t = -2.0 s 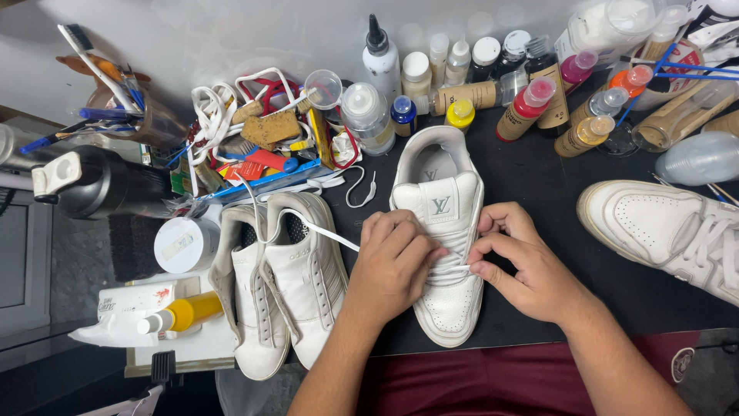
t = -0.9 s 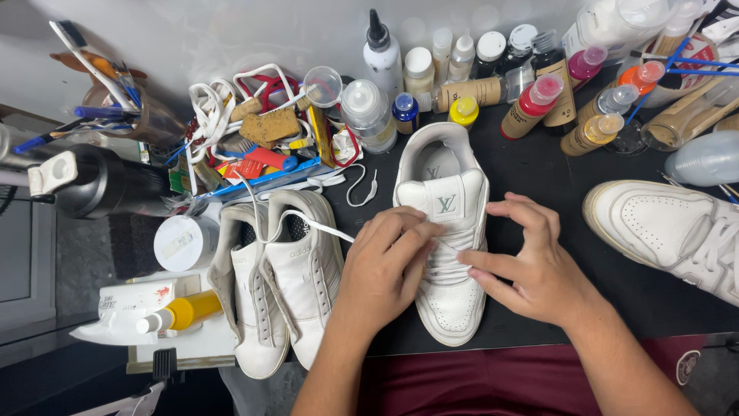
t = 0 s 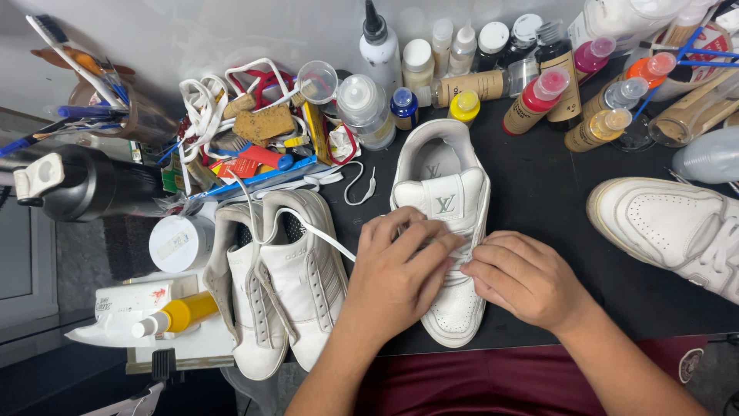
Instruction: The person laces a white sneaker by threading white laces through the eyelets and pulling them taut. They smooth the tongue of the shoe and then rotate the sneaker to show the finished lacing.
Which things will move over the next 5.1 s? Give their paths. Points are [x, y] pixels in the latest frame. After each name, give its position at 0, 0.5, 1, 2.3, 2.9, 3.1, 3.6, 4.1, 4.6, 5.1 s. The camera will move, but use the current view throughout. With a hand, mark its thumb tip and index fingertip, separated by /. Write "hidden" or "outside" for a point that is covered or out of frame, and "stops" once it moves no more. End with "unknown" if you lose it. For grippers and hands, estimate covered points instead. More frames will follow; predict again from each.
left hand: [447, 270]/[455, 245] [459, 267]/[463, 251] [464, 250]/[456, 243] [460, 249]/[452, 238] [448, 235]/[442, 219] [425, 278]/[434, 257] [426, 273]/[437, 256] [421, 275]/[421, 245] [425, 276]/[421, 254] [457, 279]/[456, 261]
right hand: [472, 277]/[471, 263] [476, 271]/[482, 261] [474, 258]/[483, 257] [479, 261]/[469, 239] [469, 275]/[464, 258] [460, 274]/[466, 260] [459, 282]/[455, 268] [437, 289]/[440, 266] [453, 282]/[448, 274] [485, 269]/[483, 251]

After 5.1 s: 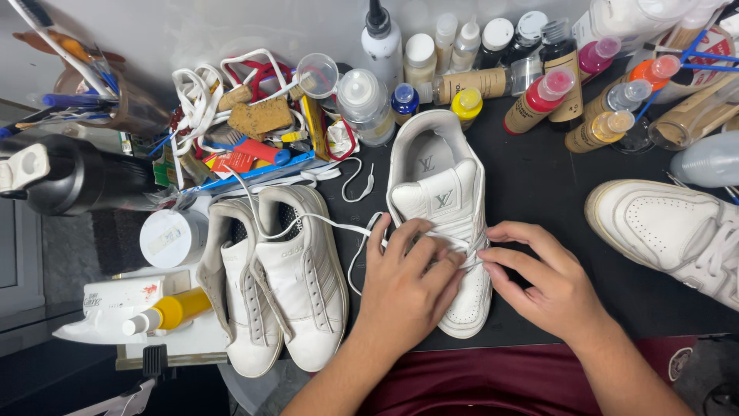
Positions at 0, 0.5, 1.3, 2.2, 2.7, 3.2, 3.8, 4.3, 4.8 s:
white shoelace: [457, 246] [470, 251] [450, 251] [442, 251] [447, 251] [439, 253] [440, 254] [455, 255] [437, 255]
left hand: [460, 277]/[459, 258] [471, 274]/[453, 250] [448, 278]/[449, 262] [418, 280]/[430, 259] [440, 261]/[442, 241] [435, 245]/[417, 237] [425, 240]/[413, 228] [441, 255]/[416, 252] [423, 255]/[412, 249]
right hand: [487, 267]/[485, 250] [479, 265]/[479, 250] [460, 273]/[463, 263] [449, 275]/[454, 269] [451, 277]/[459, 270] [449, 273]/[456, 263] [463, 263]/[460, 252] [481, 253]/[474, 249] [458, 272]/[456, 253]

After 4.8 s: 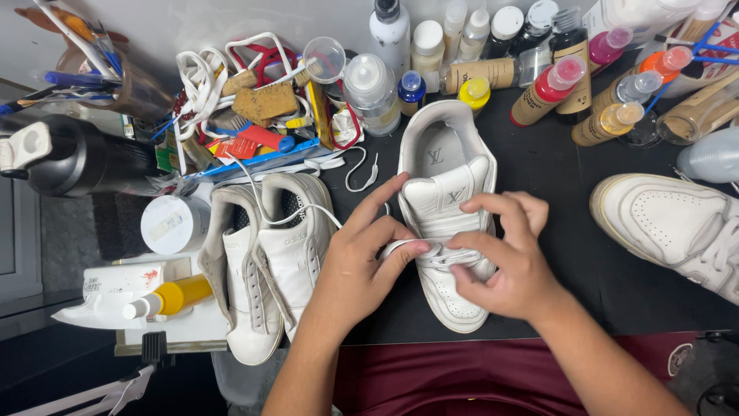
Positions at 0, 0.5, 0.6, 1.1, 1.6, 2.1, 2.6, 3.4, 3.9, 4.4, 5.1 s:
white shoelace: [436, 248] [421, 246] [422, 245] [429, 252] [450, 252] [451, 247] [458, 250] [455, 249] [437, 254] stops
left hand: [423, 248]/[412, 242] [380, 238]/[381, 246] [366, 235]/[373, 243] [353, 244]/[355, 242] [373, 250]/[365, 246] [386, 244]/[370, 221] [447, 370]/[448, 353] [411, 243]/[408, 233] [388, 240]/[406, 236] [410, 248]/[411, 248] [418, 236]/[409, 243]
right hand: [458, 266]/[456, 246] [435, 284]/[438, 279] [456, 305]/[465, 292] [439, 306]/[476, 278] [593, 243]/[585, 258] [601, 182]/[625, 170] [448, 311]/[438, 286] [434, 315]/[436, 289] [444, 244]/[437, 229] [432, 240]/[426, 223] [433, 239]/[428, 223]

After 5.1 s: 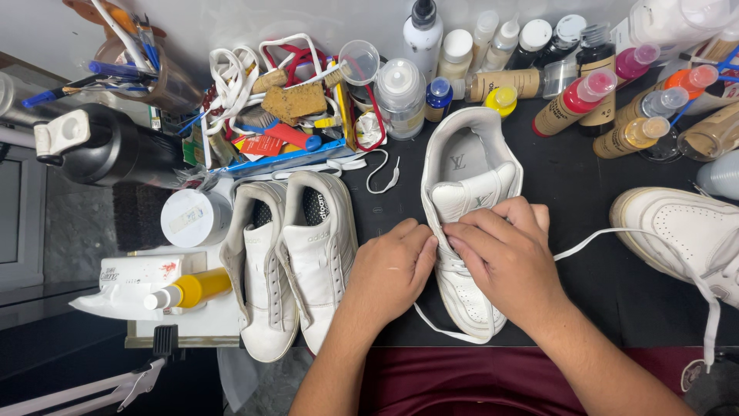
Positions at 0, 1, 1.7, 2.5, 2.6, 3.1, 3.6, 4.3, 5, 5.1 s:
white shoelace: [450, 261] [461, 258] [474, 247] [481, 246] [482, 246] [483, 246] [486, 244] [485, 245] [478, 259] [474, 258]
left hand: [436, 241]/[426, 248] [412, 242]/[444, 217] [416, 251]/[442, 221] [435, 252]/[436, 240] [437, 252]/[436, 241] [442, 250]/[454, 229] [438, 235]/[453, 222] [311, 235]/[319, 229] [444, 251]/[443, 231] [400, 245]/[400, 219]
right hand: [451, 244]/[447, 229] [482, 237]/[484, 226] [698, 214]/[702, 213] [515, 241]/[523, 230] [522, 237]/[531, 229] [544, 222]/[557, 223] [556, 212]/[571, 213] [627, 246]/[629, 216] [588, 258]/[592, 250] [581, 248]/[582, 237]

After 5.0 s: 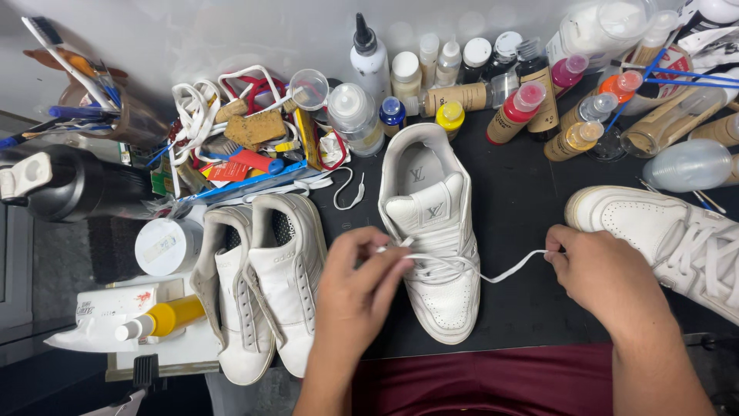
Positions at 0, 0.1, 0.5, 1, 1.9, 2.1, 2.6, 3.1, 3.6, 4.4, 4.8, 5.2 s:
white LV sneaker: [432, 233] [432, 233] [432, 233] [432, 233] [430, 240] [430, 239] [431, 242] [433, 241] [431, 239] [451, 238] [449, 238] [442, 235]
white shoelace: [439, 265] [433, 264] [468, 258] [448, 275] [468, 268] [470, 266] [471, 266] [471, 269] [472, 268] [440, 251] [440, 250] [467, 254]
left hand: [399, 260]/[395, 242] [357, 258]/[352, 234] [499, 262]/[477, 217] [535, 367]/[533, 353] [455, 244]/[456, 225] [455, 244]/[457, 225] [459, 243]/[458, 225] [454, 247]/[457, 230] [452, 244]/[454, 221] [186, 321]/[195, 311] [115, 335]/[103, 330] [466, 248]/[444, 227]
right hand: [546, 254]/[551, 246] [537, 245]/[537, 235] [510, 267]/[495, 226] [565, 170]/[563, 146] [494, 237]/[495, 222] [493, 241]/[487, 227] [485, 241]/[487, 228] [480, 242]/[481, 229] [474, 240]/[463, 212] [494, 220]/[478, 211] [485, 218]/[471, 210] [485, 222]/[468, 208]

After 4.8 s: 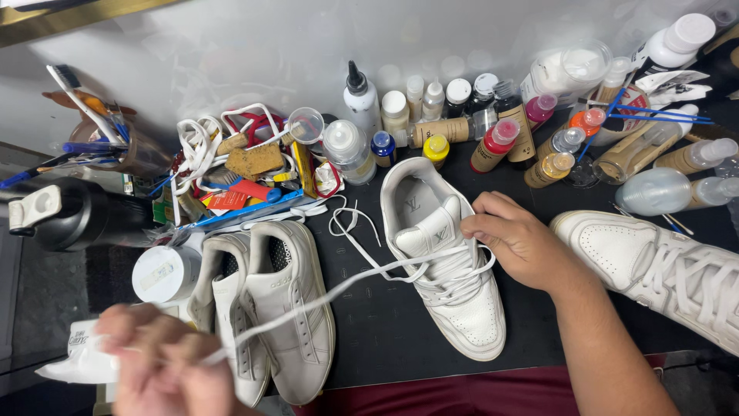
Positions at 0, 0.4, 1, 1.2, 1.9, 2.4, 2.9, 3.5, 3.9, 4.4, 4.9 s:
white LV sneaker: [445, 259] [438, 256] [443, 259] [440, 257] [435, 260] [432, 255] [433, 257] [428, 258] [430, 259] stops
white shoelace: [436, 269] [462, 273] [444, 278] [437, 276] [433, 276] [433, 276] [443, 276] [432, 276] [409, 283] [433, 278] [446, 278]
left hand: [128, 348]/[118, 344] [461, 266]/[440, 247] [405, 267]/[399, 272] [392, 263]/[392, 271] [446, 233]/[432, 218] [442, 235]/[438, 226] [434, 274]/[417, 256] [413, 269]/[397, 261] [396, 278]/[390, 287] [339, 261]/[353, 285] [366, 270]/[355, 268]
right hand: [478, 239]/[464, 232] [478, 243]/[462, 230] [473, 237]/[468, 233] [471, 239]/[466, 235] [413, 313]/[472, 216] [412, 308]/[474, 214] [415, 307]/[484, 213] [413, 302]/[445, 246] [410, 286]/[409, 267] [494, 273]/[477, 269] [644, 215]/[633, 210]

